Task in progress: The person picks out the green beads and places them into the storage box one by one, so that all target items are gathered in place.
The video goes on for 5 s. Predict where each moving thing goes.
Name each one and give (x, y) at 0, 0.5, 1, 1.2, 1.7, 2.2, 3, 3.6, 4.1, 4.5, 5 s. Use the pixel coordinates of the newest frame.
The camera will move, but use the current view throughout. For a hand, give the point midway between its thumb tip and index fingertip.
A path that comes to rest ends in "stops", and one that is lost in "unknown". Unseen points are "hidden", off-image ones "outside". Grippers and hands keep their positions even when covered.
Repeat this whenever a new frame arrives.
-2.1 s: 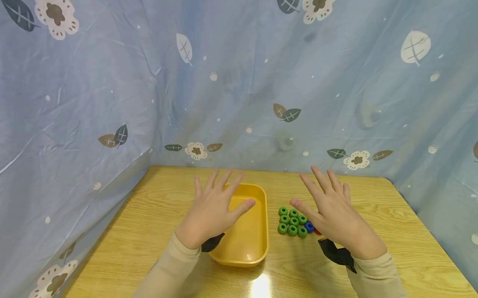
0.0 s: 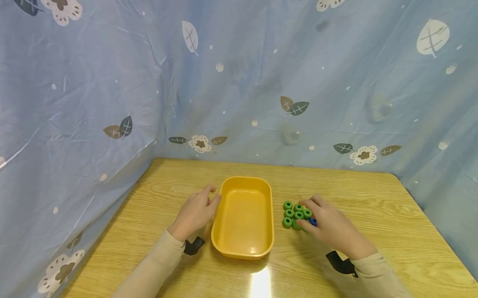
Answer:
green bead: (308, 226) (308, 226) (308, 226) (308, 226) (307, 225) (307, 227) (308, 228) (309, 228) (306, 223) (292, 212) (269, 200)
right hand: (300, 215) (302, 223) (305, 227) (304, 229) (304, 231) (304, 232) (306, 233) (306, 233) (304, 227) (292, 215) (268, 203)

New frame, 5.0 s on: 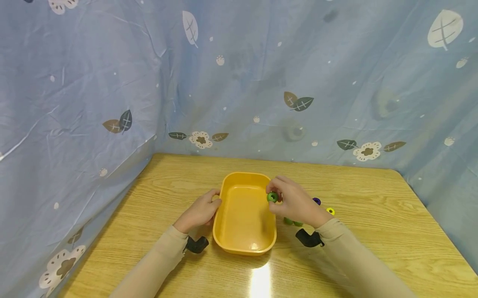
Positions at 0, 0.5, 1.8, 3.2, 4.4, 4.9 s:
green bead: (272, 197) (251, 186) (232, 192) (232, 196) stops
right hand: (271, 200) (248, 189) (229, 195) (233, 189) (275, 201) (291, 213)

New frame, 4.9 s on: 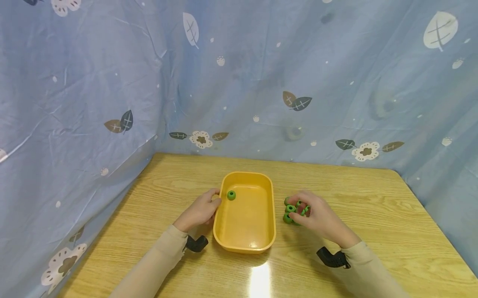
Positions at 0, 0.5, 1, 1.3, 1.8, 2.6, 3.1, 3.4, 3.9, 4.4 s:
green bead: hidden (298, 219) (298, 219) (298, 219) (298, 223) (300, 226) (300, 226) (300, 225) (296, 221) (269, 198)
right hand: (290, 212) (297, 219) (299, 222) (298, 223) (297, 227) (297, 229) (298, 228) (297, 228) (294, 223) (268, 201)

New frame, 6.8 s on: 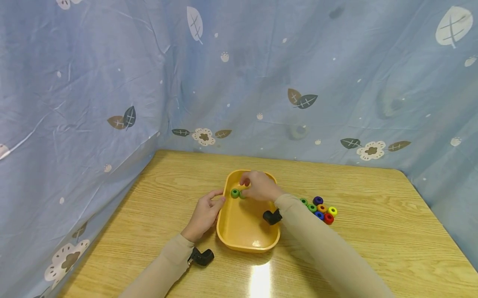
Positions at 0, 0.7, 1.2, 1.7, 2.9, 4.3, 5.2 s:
green bead: (303, 210) (303, 210) (303, 210) (303, 210) (303, 210) (304, 220) (300, 211)
right hand: (242, 191) (252, 189) (272, 194) (292, 204) (301, 214) (301, 224) (298, 213)

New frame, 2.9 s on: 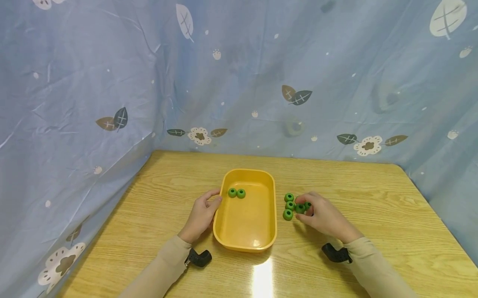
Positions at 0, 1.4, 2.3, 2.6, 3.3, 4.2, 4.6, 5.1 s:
green bead: (300, 209) (301, 218) (296, 209) (283, 199) (255, 184) (232, 195) stops
right hand: (298, 211) (298, 221) (294, 211) (283, 202) (253, 187) (229, 199) stops

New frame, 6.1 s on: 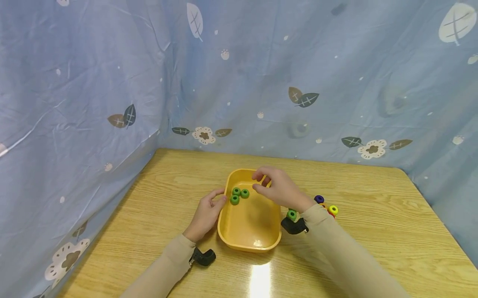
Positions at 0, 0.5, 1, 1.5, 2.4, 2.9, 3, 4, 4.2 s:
right hand: (253, 185) (277, 187) (291, 202) (293, 213) (290, 220) (290, 223) (291, 223) (291, 224) (293, 219)

